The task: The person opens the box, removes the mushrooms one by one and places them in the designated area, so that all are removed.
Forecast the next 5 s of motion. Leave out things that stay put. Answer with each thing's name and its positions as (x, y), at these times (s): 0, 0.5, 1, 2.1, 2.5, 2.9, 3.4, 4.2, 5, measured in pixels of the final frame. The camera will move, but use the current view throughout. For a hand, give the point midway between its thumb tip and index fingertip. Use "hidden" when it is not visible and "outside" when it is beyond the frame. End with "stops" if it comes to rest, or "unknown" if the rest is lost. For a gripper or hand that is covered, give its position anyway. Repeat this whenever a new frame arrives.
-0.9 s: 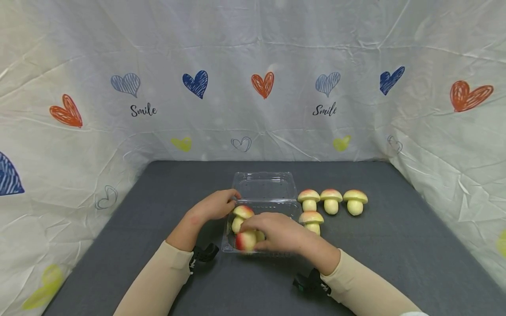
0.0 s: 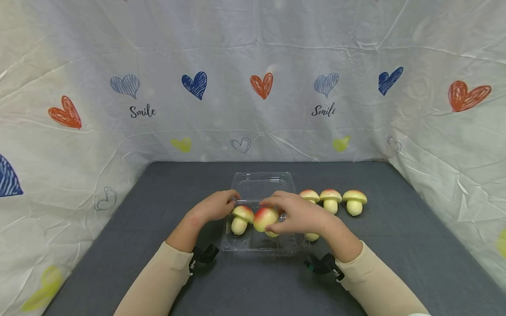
pale yellow toy mushroom with red-tipped cap: (266, 220) (284, 213) (295, 213) (329, 218) (334, 220) (334, 223) stops
right hand: (261, 219) (278, 210) (293, 209) (330, 212) (333, 215) (332, 218) (335, 218) (322, 193) (280, 201)

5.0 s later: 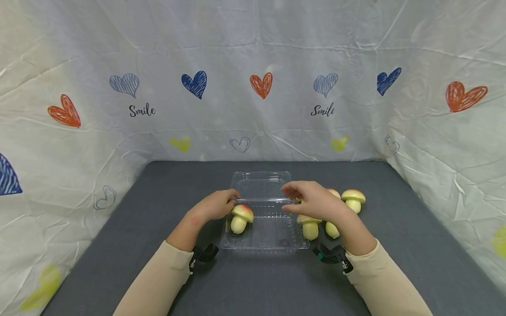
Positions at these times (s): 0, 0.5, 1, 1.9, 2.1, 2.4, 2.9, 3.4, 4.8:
pale yellow toy mushroom with red-tipped cap: (241, 219) (241, 219) (241, 219) (243, 227) (247, 230) (249, 232) (264, 220) (293, 210) (360, 217)
right hand: (280, 200) (259, 212) (246, 221) (246, 228) (247, 226) (248, 227) (263, 214) (293, 206) (359, 211)

